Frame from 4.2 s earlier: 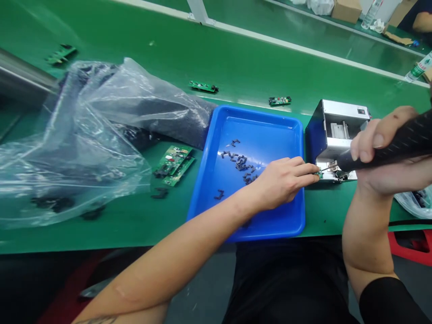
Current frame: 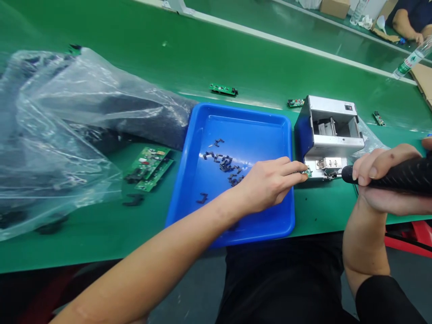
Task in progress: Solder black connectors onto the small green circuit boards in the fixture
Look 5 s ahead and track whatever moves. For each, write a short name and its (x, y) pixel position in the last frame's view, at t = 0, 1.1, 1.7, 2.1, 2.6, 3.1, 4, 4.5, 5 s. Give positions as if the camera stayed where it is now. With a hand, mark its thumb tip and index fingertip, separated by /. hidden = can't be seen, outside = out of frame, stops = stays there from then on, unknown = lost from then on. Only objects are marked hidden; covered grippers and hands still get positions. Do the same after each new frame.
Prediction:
black electric screwdriver: (398, 176) hidden (376, 159) (389, 154) (370, 185) (393, 132) stops
small green circuit board: (306, 172) (305, 173) (305, 173) (305, 173) (253, 113) (221, 87) (229, 79) stops
small green circuit board: (224, 90) (224, 90) (224, 90) (224, 90) (224, 90) (224, 90) (255, 54) hidden hidden
left hand: (289, 179)/(303, 180) (291, 179)/(304, 182) (292, 180)/(304, 182) (291, 182)/(303, 183) (251, 120)/(255, 119) (223, 88)/(213, 80) (254, 88)/(254, 81) unknown

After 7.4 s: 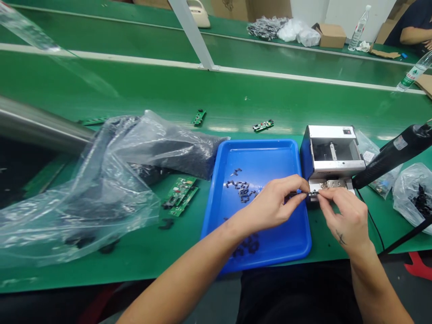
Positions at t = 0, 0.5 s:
left hand: (304, 195)/(309, 198) (293, 202)/(304, 205)
right hand: (322, 196)/(318, 199) (321, 205)/(314, 204)

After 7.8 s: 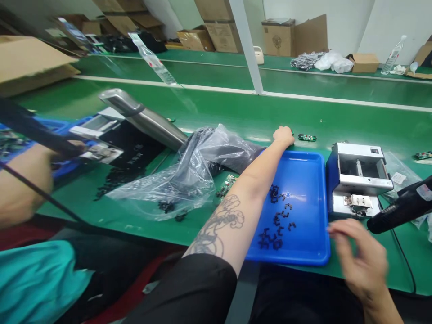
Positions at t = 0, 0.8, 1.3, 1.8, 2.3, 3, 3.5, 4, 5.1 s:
black electric screwdriver: (404, 207) (404, 207) (404, 207) (404, 207) (404, 207) (404, 207) outside (425, 212) (396, 179)
small green circuit board: (291, 135) (309, 172) (340, 209) (339, 210) (337, 209) (335, 204) stops
small black connector: hidden (288, 217) (356, 220) (351, 215) (349, 213) (339, 207) hidden hidden hidden
left hand: (295, 134)/(289, 130) (320, 174)/(314, 170) (340, 212)/(335, 210) (338, 212)/(336, 213) (338, 212)/(337, 213) (325, 209)/(331, 215) stops
right hand: (339, 238)/(330, 230) (296, 229)/(288, 227) (355, 224)/(358, 228) (351, 218)/(350, 219) (350, 217)/(350, 219) (344, 216)/(338, 210) outside/(428, 196) outside/(417, 163) outside/(375, 128)

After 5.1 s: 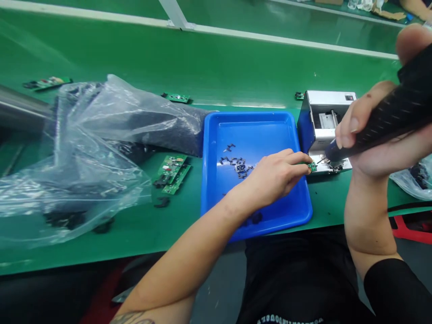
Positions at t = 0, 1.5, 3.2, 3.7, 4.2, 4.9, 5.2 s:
black electric screwdriver: (386, 117) (403, 150) hidden hidden (372, 131) (368, 127) (366, 127)

